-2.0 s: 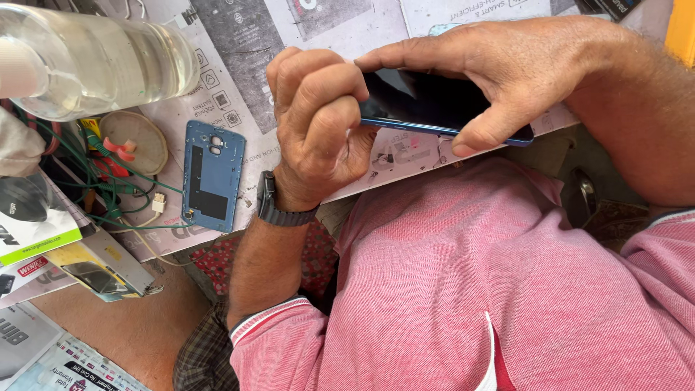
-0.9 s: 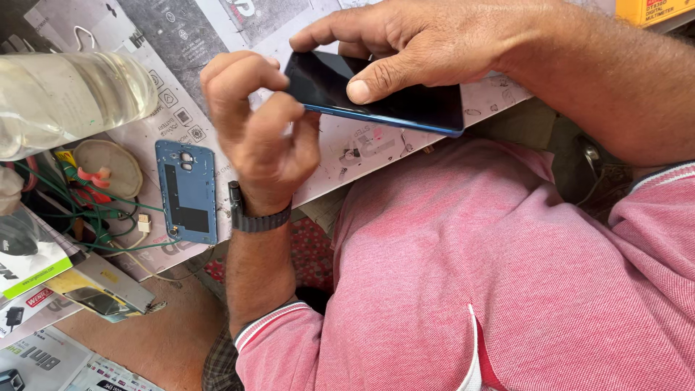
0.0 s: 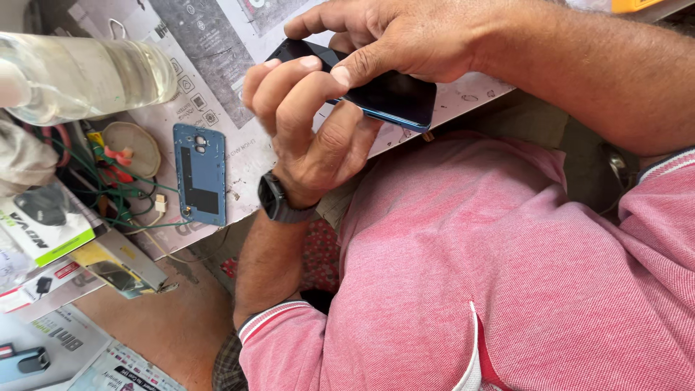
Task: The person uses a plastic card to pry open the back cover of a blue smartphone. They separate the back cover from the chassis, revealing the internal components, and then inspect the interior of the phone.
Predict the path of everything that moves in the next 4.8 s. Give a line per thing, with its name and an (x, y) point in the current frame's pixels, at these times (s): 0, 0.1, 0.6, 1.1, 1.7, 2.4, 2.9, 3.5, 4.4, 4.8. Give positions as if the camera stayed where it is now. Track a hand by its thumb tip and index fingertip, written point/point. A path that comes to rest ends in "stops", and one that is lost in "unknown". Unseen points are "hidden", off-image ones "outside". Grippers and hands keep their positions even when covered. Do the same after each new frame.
blue smartphone: (353, 85) (347, 84) (329, 68) (331, 62) (312, 108) (365, 132) (373, 125) (364, 125) (358, 116) (355, 126)
left hand: (378, 100)/(356, 103) (389, 111)/(366, 108) (415, 117)/(385, 121) (418, 115)/(392, 114) (274, 144)/(227, 110) (363, 191)/(309, 165) (373, 180)/(313, 164) (375, 166)/(312, 164) (364, 148)/(299, 145) (370, 163)/(301, 151)
right hand: (339, 89)/(291, 34) (340, 88)/(285, 34) (316, 59)/(283, 17) (323, 60)/(283, 16) (349, 165)/(293, 78) (374, 165)/(320, 120) (390, 161)/(313, 115) (386, 152)/(316, 108) (376, 137)/(322, 100) (377, 158)/(324, 107)

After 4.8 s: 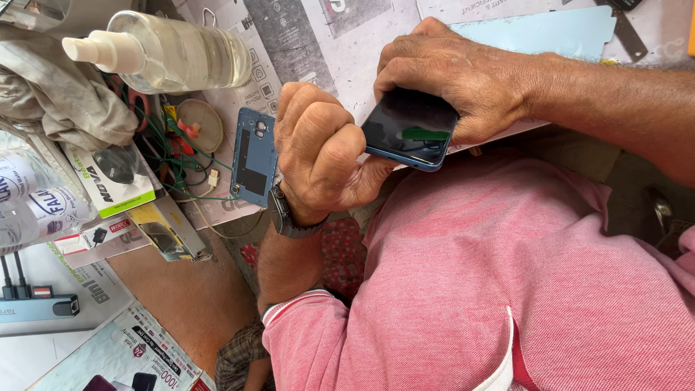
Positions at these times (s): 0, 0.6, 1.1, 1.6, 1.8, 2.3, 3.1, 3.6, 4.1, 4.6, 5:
blue smartphone: (410, 123) (407, 120) (410, 118) (409, 120) (408, 119) (405, 116) (405, 103) (405, 105) (404, 107) (401, 105) (400, 101)
left hand: (421, 157)/(360, 134) (420, 153)/(352, 132) (422, 147)/(356, 131) (419, 153)/(358, 135) (419, 154)/(350, 138) (414, 140)/(349, 128) (395, 122)/(375, 110) (391, 126)/(389, 116) (392, 122)/(382, 123) (401, 122)/(389, 123) (401, 114)/(391, 123)
right hand: (422, 159)/(382, 103) (413, 157)/(385, 104) (414, 156)/(386, 104) (415, 156)/(383, 106) (416, 156)/(385, 109) (414, 150)/(384, 102) (407, 142)/(390, 91) (405, 151)/(392, 94) (402, 151)/(388, 97) (399, 144)/(389, 95) (396, 141)/(391, 93)

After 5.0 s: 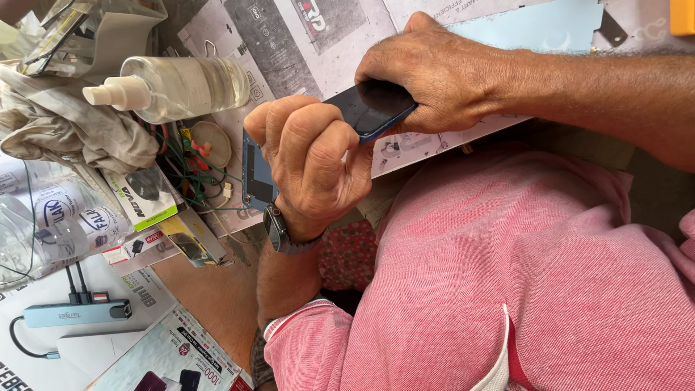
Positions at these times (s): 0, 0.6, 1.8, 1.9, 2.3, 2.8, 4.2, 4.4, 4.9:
blue smartphone: (371, 106) (362, 108) (372, 110) (372, 111) (352, 107) (351, 116) (355, 147) (344, 167) (366, 160)
left hand: (370, 121)/(353, 133) (363, 130)/(342, 139) (364, 151)/(356, 137) (366, 145)/(359, 136) (403, 138)/(353, 122) (394, 143)/(315, 143) (368, 182)/(299, 189) (383, 189)/(264, 179) (404, 169)/(331, 160)
right hand: (377, 145)/(370, 97) (367, 138)/(368, 85) (377, 140)/(366, 93) (377, 141)/(361, 94) (364, 147)/(336, 79) (369, 144)/(313, 79) (397, 170)/(333, 111) (387, 188)/(311, 120) (417, 165)/(322, 92)

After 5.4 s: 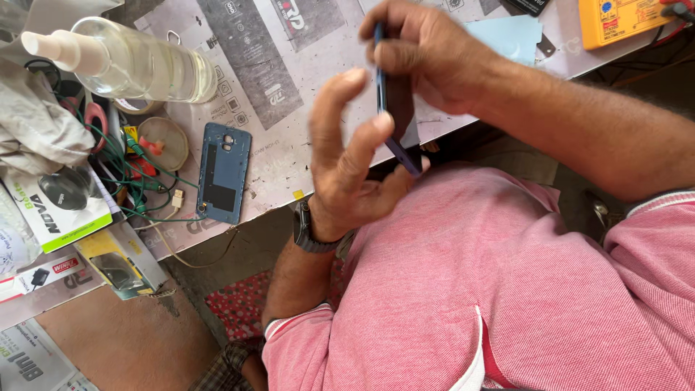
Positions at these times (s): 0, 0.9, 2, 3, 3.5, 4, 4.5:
blue smartphone: (395, 100) (384, 88) (389, 68) (387, 64) (375, 53) (383, 76) (388, 78)
left hand: (419, 157)/(384, 120) (353, 133)/(341, 105) (374, 136)/(355, 98) (337, 49)/(328, 33) (290, 41)/(305, 31) (357, 70)/(318, 62) (375, 83)/(327, 81)
right hand: (383, 52)/(364, 31) (380, 45)/(385, 44) (385, 15)/(386, 21) (388, 1)/(343, 79) (402, 15)/(335, 89) (401, 116)/(339, 50) (409, 130)/(344, 51)

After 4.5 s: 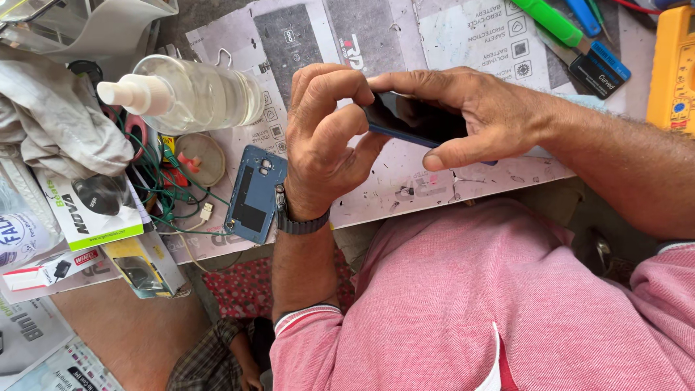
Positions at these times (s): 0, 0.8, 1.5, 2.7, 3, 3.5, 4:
left hand: (405, 126)/(360, 124) (411, 127)/(365, 121) (407, 123)/(363, 119) (402, 117)/(385, 108) (421, 126)/(383, 100) (426, 126)/(401, 111) (417, 133)/(415, 120)
right hand: (430, 171)/(376, 84) (416, 161)/(375, 86) (417, 156)/(378, 84) (420, 119)/(380, 78) (419, 117)/(373, 78) (416, 107)/(378, 72) (417, 99)/(377, 73)

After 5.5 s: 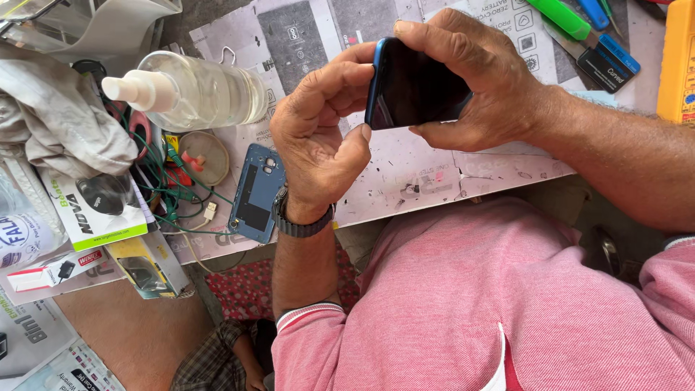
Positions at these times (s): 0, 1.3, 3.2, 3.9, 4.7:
blue smartphone: (421, 85) (423, 70) (430, 64) (420, 65) (412, 57)
left hand: (364, 126)/(363, 73) (372, 116)/(374, 59) (373, 105)/(359, 30) (363, 88)/(360, 29) (360, 82)/(360, 34)
right hand: (420, 118)/(402, 30) (436, 84)/(402, 40) (430, 106)/(415, 9) (415, 117)/outside (405, 108)/outside

